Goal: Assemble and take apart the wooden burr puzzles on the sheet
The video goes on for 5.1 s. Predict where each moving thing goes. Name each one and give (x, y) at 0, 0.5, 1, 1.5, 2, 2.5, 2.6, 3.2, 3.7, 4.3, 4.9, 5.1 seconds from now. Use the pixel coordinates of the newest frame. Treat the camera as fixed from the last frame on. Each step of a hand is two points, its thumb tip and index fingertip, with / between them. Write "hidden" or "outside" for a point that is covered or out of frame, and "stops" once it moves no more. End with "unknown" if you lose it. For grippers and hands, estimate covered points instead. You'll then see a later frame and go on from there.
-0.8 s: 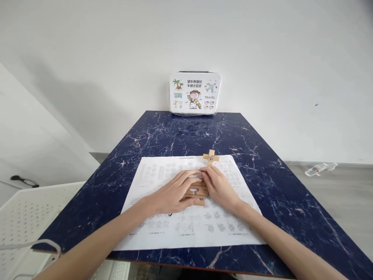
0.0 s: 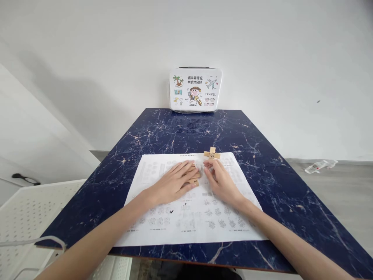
flat notched wooden puzzle slat: (194, 168) hidden hidden hidden (149, 155) stops
flat slotted wooden puzzle slat: (196, 175) hidden hidden hidden (156, 154) stops
flat wooden puzzle slat with T-shaped notch: (193, 183) (178, 163) (162, 153) (161, 153) (160, 157) (159, 162) stops
pale wooden cross burr puzzle: (212, 155) (212, 155) (212, 155) (211, 155) (207, 158) (189, 177) (190, 176) (192, 175) (194, 173) (194, 173) (196, 178) (195, 176)
left hand: (195, 187)/(200, 169) (181, 167)/(177, 155) (166, 157)/(162, 148) (165, 157)/(160, 148) (178, 165)/(179, 156) (192, 186)/(197, 170) (194, 187)/(198, 176) (196, 185)/(201, 170) (196, 185)/(201, 167) (198, 188)/(197, 164) (201, 196)/(202, 169) (200, 191)/(201, 167)
right hand: (206, 169)/(203, 166) (205, 170)/(203, 167) (205, 171)/(203, 167) (213, 162)/(214, 154) (208, 164)/(206, 160) (199, 186)/(192, 184) (200, 184)/(192, 179) (201, 179)/(196, 173) (202, 177)/(197, 171) (201, 177)/(201, 174) (201, 181)/(210, 189) (200, 177)/(206, 185)

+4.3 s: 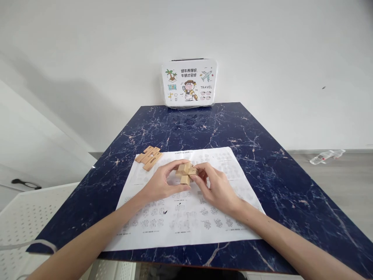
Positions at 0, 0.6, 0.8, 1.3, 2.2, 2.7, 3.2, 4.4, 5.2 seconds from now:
pale wooden cross burr puzzle: (186, 173) (188, 177) (187, 176) (186, 174) (185, 173) (181, 170) (188, 176) (191, 175) (187, 191)
left hand: (191, 188)/(190, 162) (193, 197)/(194, 167) (193, 191)/(193, 165) (193, 188)/(191, 162) (190, 186)/(191, 161) (187, 180)/(189, 159) (185, 171)/(193, 165) (187, 174)/(192, 177) (187, 181)/(192, 188)
right hand: (194, 176)/(193, 173) (194, 181)/(204, 189) (193, 176)/(199, 184) (194, 173)/(193, 176) (193, 174)/(194, 172) (188, 184)/(187, 173) (192, 178)/(190, 171) (191, 178)/(198, 175) (191, 196)/(186, 191)

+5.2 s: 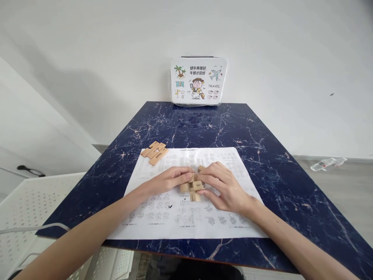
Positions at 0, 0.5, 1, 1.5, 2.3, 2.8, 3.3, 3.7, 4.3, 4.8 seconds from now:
pale wooden cross burr puzzle: (194, 185) (199, 178) (203, 171) (196, 175) (187, 174) (173, 162) (165, 156) (162, 158) stops
left hand: (195, 176)/(199, 184) (195, 173)/(196, 175) (191, 170)/(185, 176) (195, 182)/(193, 168) (196, 184)/(193, 169) (184, 166)/(181, 154) (181, 163)/(182, 157) (193, 185)/(191, 187) stops
right hand: (199, 191)/(194, 185) (206, 181)/(201, 176) (215, 159)/(216, 158) (208, 163)/(207, 164) (199, 175)/(194, 168) (202, 172)/(198, 166) (202, 172)/(198, 171) (200, 181)/(197, 187) stops

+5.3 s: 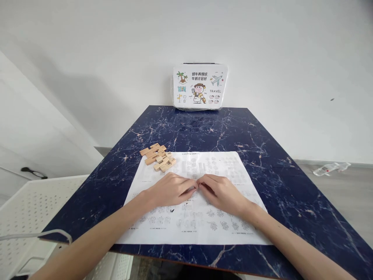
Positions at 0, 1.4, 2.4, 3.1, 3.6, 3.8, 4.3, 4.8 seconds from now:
left hand: (195, 190)/(193, 190) (188, 176)/(190, 176) (153, 146)/(152, 148) (156, 145)/(151, 151) stops

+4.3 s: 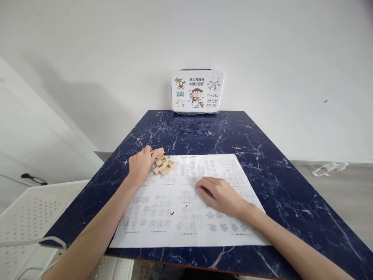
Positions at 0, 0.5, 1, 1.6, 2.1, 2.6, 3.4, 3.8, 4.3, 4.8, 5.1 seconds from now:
flat notched wooden puzzle slat: hidden hidden (152, 149) (207, 165) (201, 165) (192, 157) (196, 156) (203, 157) (209, 160) (207, 164) (207, 164)
flat slotted wooden puzzle slat: (158, 152) (156, 152) (154, 152) (212, 165) (207, 164) (207, 169) (208, 169) (214, 159) (215, 151) (208, 156) (209, 156)
flat wooden puzzle slat with T-shaped notch: hidden hidden (155, 156) (204, 178) (210, 176) (211, 181) (208, 174) stops
left hand: (158, 152)/(151, 153) (157, 151)/(148, 155) (152, 147)/(145, 152) (207, 158)/(200, 173) (202, 155)/(196, 172) (191, 151)/(196, 158) (195, 153)/(194, 164) (203, 161)/(204, 157) (207, 165)/(211, 169) (206, 165)/(209, 167) (205, 165)/(210, 170)
right hand: (200, 188)/(196, 192) (200, 187)/(196, 193) (201, 186)/(196, 192) (204, 169)/(206, 173) (209, 163)/(210, 170) (209, 166)/(214, 175) (213, 159)/(214, 165) (218, 156)/(212, 157) (219, 156)/(213, 151) (214, 164)/(206, 154) (215, 165)/(206, 155)

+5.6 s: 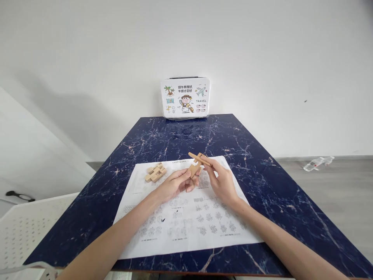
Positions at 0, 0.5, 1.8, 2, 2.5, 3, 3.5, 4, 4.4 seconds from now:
flat notched wooden puzzle slat: (195, 166) (194, 164) (195, 161) (194, 161) (182, 153) (191, 159) (194, 164) (203, 172) (205, 179)
flat slotted wooden puzzle slat: (200, 159) (193, 166) (191, 164) (190, 163) (181, 156) (189, 162) (192, 166) (198, 173) (201, 179)
flat wooden puzzle slat with T-shaped notch: (196, 180) (196, 180) (196, 180) (196, 180) (195, 177) (209, 161) (214, 156) (216, 150) (210, 154)
left hand: (194, 171)/(200, 177) (193, 168)/(195, 179) (193, 166)/(196, 176) (193, 166)/(196, 175) (182, 158)/(185, 165) (190, 165)/(191, 172) (191, 168)/(192, 175) (196, 176)/(197, 182) (198, 181)/(196, 189)
right hand: (207, 167)/(200, 157) (200, 174)/(191, 165) (202, 174)/(193, 165) (202, 174)/(193, 164) (192, 182)/(198, 160) (203, 167)/(212, 153) (214, 159)/(214, 149) (217, 153)/(213, 150) (215, 154)/(212, 157)

